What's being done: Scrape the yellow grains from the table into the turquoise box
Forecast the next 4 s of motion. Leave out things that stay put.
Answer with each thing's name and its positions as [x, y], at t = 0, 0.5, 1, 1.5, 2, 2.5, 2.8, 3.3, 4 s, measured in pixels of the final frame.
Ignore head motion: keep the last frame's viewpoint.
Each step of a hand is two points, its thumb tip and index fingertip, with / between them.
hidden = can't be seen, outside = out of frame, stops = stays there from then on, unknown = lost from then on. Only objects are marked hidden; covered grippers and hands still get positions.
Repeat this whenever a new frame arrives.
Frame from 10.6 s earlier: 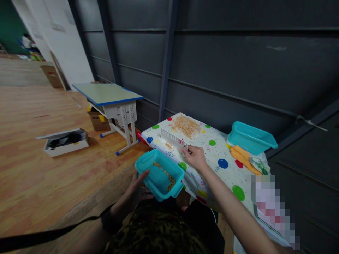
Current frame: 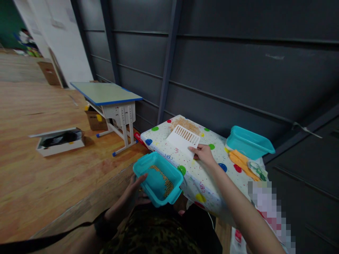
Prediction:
white slotted scraper: [188, 137] [191, 132] [179, 130] [190, 129] [206, 128] [206, 129] [200, 127] [196, 123] [198, 132]

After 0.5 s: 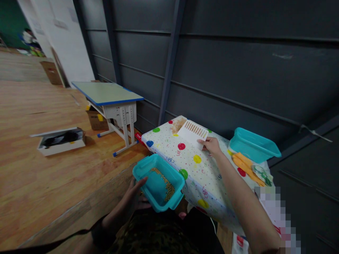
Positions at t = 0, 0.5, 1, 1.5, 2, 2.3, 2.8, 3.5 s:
white slotted scraper: [193, 133] [181, 132] [192, 131] [209, 130] [208, 131] [202, 129] [198, 125] [200, 134]
pile of yellow grains: [179, 125] [179, 125] [179, 125] [179, 125] [188, 129] [185, 127] [184, 126] [183, 126]
right hand: [194, 140]/[198, 140] [181, 139]/[186, 140] [194, 137]/[198, 136] [205, 134]/[209, 136] [204, 143]/[203, 142] [197, 139]/[196, 138] [195, 135]/[193, 135] [202, 140]/[207, 141]

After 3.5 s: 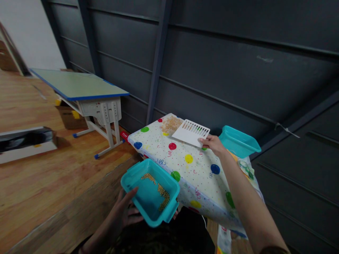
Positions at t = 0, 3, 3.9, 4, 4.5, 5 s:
white slotted scraper: [191, 133] [173, 126] [199, 126] [198, 127] [191, 127] [192, 125]
right hand: [193, 139]/[197, 139] [174, 130]/[178, 131] [199, 131]/[200, 134] [199, 134]/[197, 138] [190, 136]/[187, 138] [193, 132]/[189, 137]

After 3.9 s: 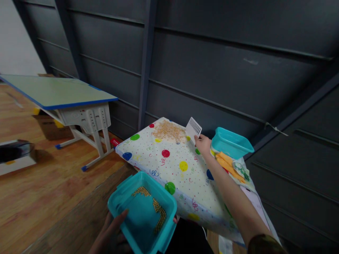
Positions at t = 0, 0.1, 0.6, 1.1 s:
white slotted scraper: [193, 130] [192, 130] [185, 131] [186, 129]
right hand: [193, 134]/[194, 138] [193, 138]/[192, 142] [184, 140]/[182, 142] [187, 136]/[183, 141]

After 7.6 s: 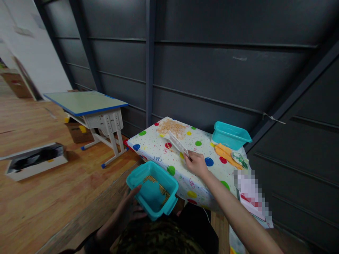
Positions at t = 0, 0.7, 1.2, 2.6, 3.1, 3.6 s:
turquoise box with handles: [153, 189] [154, 188] [158, 189] [155, 184] stops
white slotted scraper: [177, 143] [175, 147] [182, 143] [178, 168] [176, 159] [181, 150]
right hand: [182, 154]/[183, 161] [181, 155]/[185, 165] [187, 152]/[194, 165] [188, 179]/[185, 186] [186, 168]/[184, 176] [186, 159]/[189, 173]

